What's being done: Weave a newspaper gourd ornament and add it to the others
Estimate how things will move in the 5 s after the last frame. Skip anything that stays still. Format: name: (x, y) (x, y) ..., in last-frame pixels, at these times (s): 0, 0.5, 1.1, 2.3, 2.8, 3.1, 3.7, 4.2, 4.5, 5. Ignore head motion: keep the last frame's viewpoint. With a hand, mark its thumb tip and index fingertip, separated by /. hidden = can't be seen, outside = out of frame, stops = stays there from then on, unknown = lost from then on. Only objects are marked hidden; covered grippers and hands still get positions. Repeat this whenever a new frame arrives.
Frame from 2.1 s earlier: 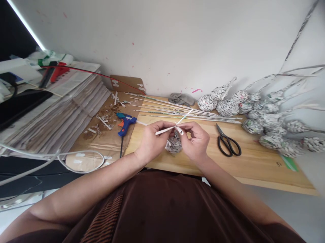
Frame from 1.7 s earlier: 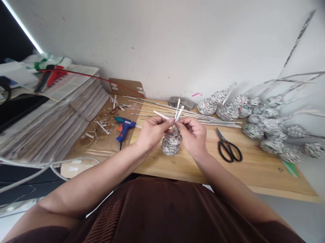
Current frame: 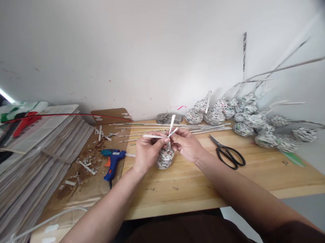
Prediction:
woven newspaper gourd ornament: (165, 156) (165, 168) (160, 163) (171, 164) (171, 166) (168, 170) (172, 175) (169, 172) (172, 159) (170, 159)
left hand: (172, 138)/(167, 138) (176, 148)/(168, 145) (170, 140)/(165, 133) (167, 134)/(165, 135) (168, 135)/(164, 137) (167, 136)/(164, 136) (170, 140)/(165, 141) (164, 132)/(166, 136) (174, 144)/(168, 141) (172, 142)/(170, 143)
right hand: (170, 134)/(169, 135) (169, 141)/(171, 138) (165, 141)/(167, 142) (166, 137)/(172, 140) (165, 141)/(168, 139) (165, 141)/(169, 138) (165, 145)/(166, 146) (166, 139)/(169, 143) (170, 133)/(173, 137) (169, 134)/(173, 138)

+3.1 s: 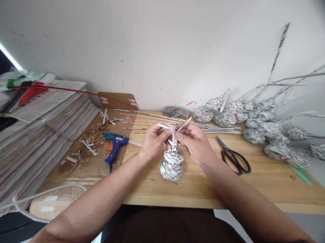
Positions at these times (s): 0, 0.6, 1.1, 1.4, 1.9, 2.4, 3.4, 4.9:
woven newspaper gourd ornament: (172, 164) (177, 169) (174, 166) (177, 154) (175, 153) (175, 152) (169, 157) (174, 154)
left hand: (177, 129)/(172, 129) (179, 134)/(173, 133) (174, 124)/(174, 129) (182, 139)/(176, 135) (179, 137)/(176, 137) (179, 132)/(172, 129) (177, 130)/(170, 131) (178, 132)/(174, 130)
right hand: (173, 134)/(177, 132) (173, 138)/(173, 139) (175, 132)/(176, 137) (180, 127)/(182, 132) (179, 127)/(181, 133) (177, 131)/(177, 135) (175, 132)/(177, 128) (181, 128)/(179, 131)

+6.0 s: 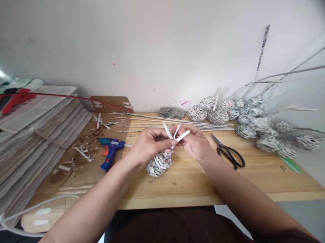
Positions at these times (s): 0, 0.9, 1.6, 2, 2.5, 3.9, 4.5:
woven newspaper gourd ornament: (160, 162) (169, 155) (171, 155) (171, 150) (171, 150) (168, 154) (166, 155)
left hand: (181, 144)/(176, 141) (173, 132)/(170, 131) (174, 131)/(171, 133) (173, 131)/(169, 134) (175, 136)/(174, 135) (178, 142)/(174, 141) (178, 143)/(176, 137)
right hand: (180, 131)/(173, 130) (171, 133)/(174, 132) (172, 132)/(174, 134) (173, 134)/(172, 135) (174, 131)/(177, 136) (174, 137)/(177, 136) (175, 136)/(179, 132)

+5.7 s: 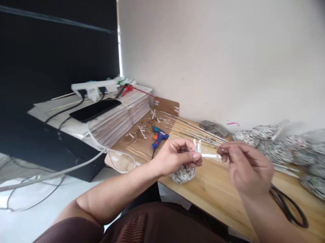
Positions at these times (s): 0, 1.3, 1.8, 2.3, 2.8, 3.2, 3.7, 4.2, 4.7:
woven newspaper gourd ornament: (183, 172) (115, 188) (118, 191) (115, 192) (118, 193) (119, 191) (131, 190) (141, 159) (145, 191)
short rolled newspaper tube: (142, 132) (142, 132) (144, 128) (144, 124) (152, 137) (146, 158) (174, 150) (191, 161) (193, 163)
left hand: (204, 157)/(194, 156) (127, 175)/(128, 179) (130, 180)/(130, 182) (128, 179)/(128, 181) (132, 178)/(132, 179) (136, 170)/(135, 170) (145, 174)/(145, 173) (145, 140)/(140, 141) (166, 165)/(161, 167)
right hand: (226, 148)/(220, 147) (138, 118)/(141, 120) (144, 135)/(145, 136) (138, 134)/(140, 134) (147, 144)/(151, 149) (146, 169)/(166, 178) (180, 152)/(178, 161) (193, 161)/(191, 162) (205, 161)/(202, 160)

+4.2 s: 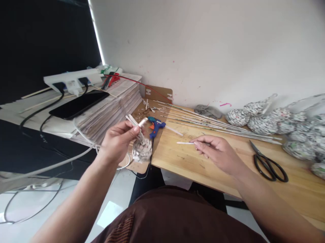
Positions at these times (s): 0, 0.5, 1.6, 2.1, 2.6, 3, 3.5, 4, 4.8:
woven newspaper gourd ornament: (142, 148) (152, 177) (147, 180) (148, 180) (150, 179) (144, 177) (132, 171) (123, 173) (122, 175)
short rolled newspaper tube: (192, 143) (201, 144) (195, 158) (191, 157) (188, 156) (192, 140) (172, 140) stops
blue hot glue gun: (156, 126) (156, 126) (156, 126) (156, 126) (156, 126) (156, 126) (156, 125) (156, 123) (177, 137)
left hand: (143, 129)/(138, 131) (168, 150)/(163, 153) (166, 156)/(162, 158) (167, 157)/(163, 159) (169, 157)/(165, 159) (160, 152)/(156, 154) (141, 144)/(137, 147) (135, 147)/(133, 151) (136, 149)/(134, 152)
right hand: (193, 143)/(191, 145) (208, 139)/(205, 139) (198, 153)/(194, 154) (194, 155)/(192, 156) (188, 155)/(188, 156) (191, 140)/(190, 142) (155, 129)/(163, 139) (154, 126)/(159, 131) (175, 151)/(178, 157)

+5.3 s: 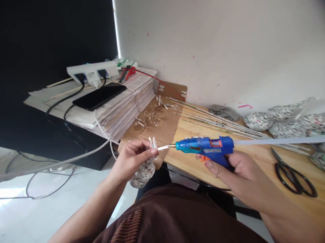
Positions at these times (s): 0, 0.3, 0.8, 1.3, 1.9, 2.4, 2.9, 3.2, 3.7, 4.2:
woven newspaper gourd ornament: (143, 173) (144, 174) (142, 173) (137, 174) (133, 174) (139, 173) (145, 180) (145, 181) (145, 182) (152, 180)
short rolled newspaper tube: (197, 140) (197, 140) (197, 140) hidden hidden (194, 140) (182, 155) (181, 158) (187, 159) (199, 150)
blue hot glue gun: (208, 148) (210, 154) (207, 156) (190, 126) (169, 120) (171, 122) stops
left hand: (159, 151)/(155, 152) (161, 153)/(156, 153) (159, 153)/(156, 154) (151, 152)/(148, 154) (145, 152)/(142, 153) (153, 153)/(150, 155) (161, 157)/(158, 159) (163, 159)/(161, 161) (165, 160)/(162, 162) (169, 157)/(165, 159)
right hand: (203, 162)/(206, 172) (206, 168)/(197, 165) (204, 169)/(196, 163) (189, 128)/(186, 138) (174, 117)/(168, 123) (195, 140)/(193, 141) (187, 157)/(183, 155) (187, 158)/(183, 159) (184, 161)/(184, 162) (189, 154)/(192, 131)

